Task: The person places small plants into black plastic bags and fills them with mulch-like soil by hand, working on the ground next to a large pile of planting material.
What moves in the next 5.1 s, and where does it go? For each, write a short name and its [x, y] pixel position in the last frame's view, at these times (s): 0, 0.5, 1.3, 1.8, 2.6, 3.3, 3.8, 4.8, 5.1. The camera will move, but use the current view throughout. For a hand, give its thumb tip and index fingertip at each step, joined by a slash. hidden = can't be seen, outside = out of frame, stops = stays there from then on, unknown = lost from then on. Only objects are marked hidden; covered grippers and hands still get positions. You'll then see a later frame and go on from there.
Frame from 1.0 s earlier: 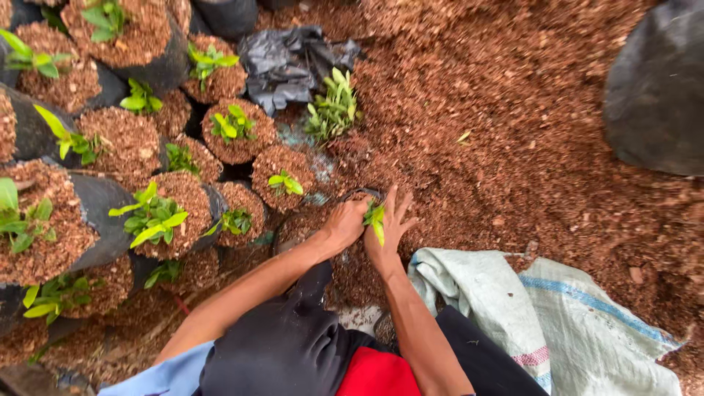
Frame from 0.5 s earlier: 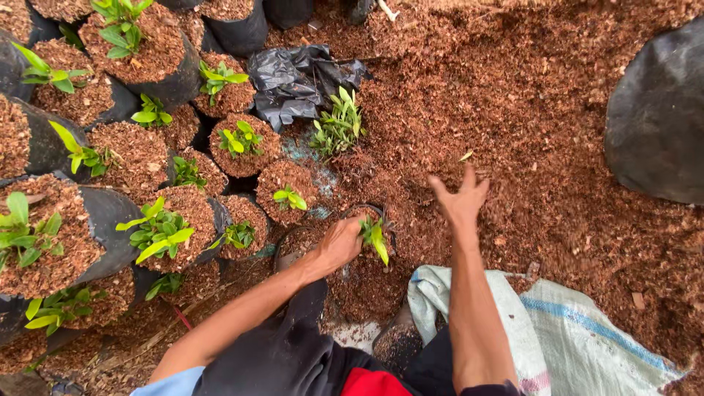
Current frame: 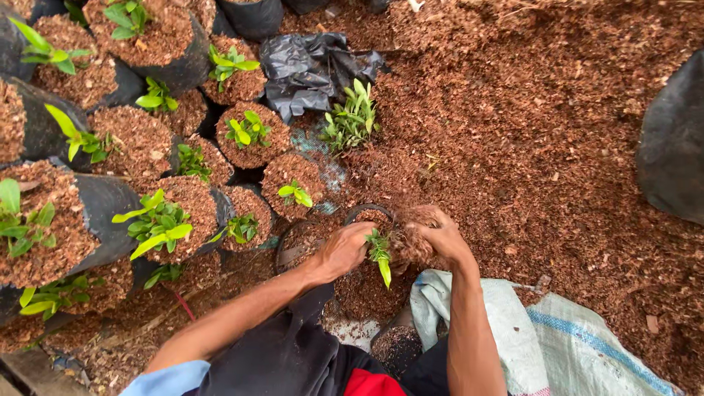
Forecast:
left hand: [358, 240]/[371, 236] [357, 245]/[364, 246] [363, 236]/[370, 210] [366, 243]/[363, 215] [367, 233]/[373, 221] [370, 219]/[368, 194] [368, 222]/[382, 218] [354, 229]/[377, 208] [357, 226]/[381, 205]
right hand: [404, 225]/[412, 206] [375, 237]/[372, 207] [381, 250]/[382, 238] [404, 256]/[412, 232] [388, 242]/[387, 231] [399, 239]/[397, 227] [380, 236]/[380, 240] [383, 233]/[384, 221] [381, 234]/[385, 229]

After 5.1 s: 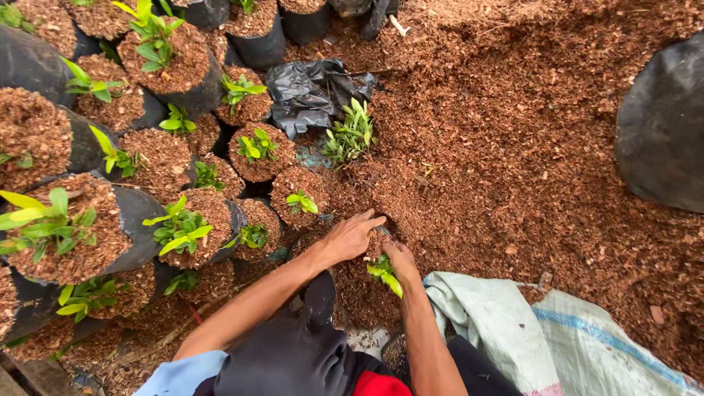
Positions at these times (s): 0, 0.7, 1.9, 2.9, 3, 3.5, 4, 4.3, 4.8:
black plastic bag with soil and seedling: [376, 251] [370, 242] [368, 241] [369, 244] [368, 244] [374, 246] [372, 246] [373, 246] [375, 195]
left hand: [363, 234]/[385, 214] [357, 234]/[358, 205] [356, 243]/[370, 224] [349, 260]/[350, 213] [348, 245]/[350, 207] [359, 225]/[354, 213] [359, 232]/[351, 213] [360, 235]/[351, 218] [328, 201]/[323, 178]
right hand: [386, 245]/[390, 240] [402, 237]/[409, 229] [381, 257]/[384, 243] [377, 304]/[375, 292] [385, 294]/[387, 285] [401, 256]/[397, 257] [432, 268]/[430, 261] [383, 256]/[391, 243] [408, 202]/[396, 180]

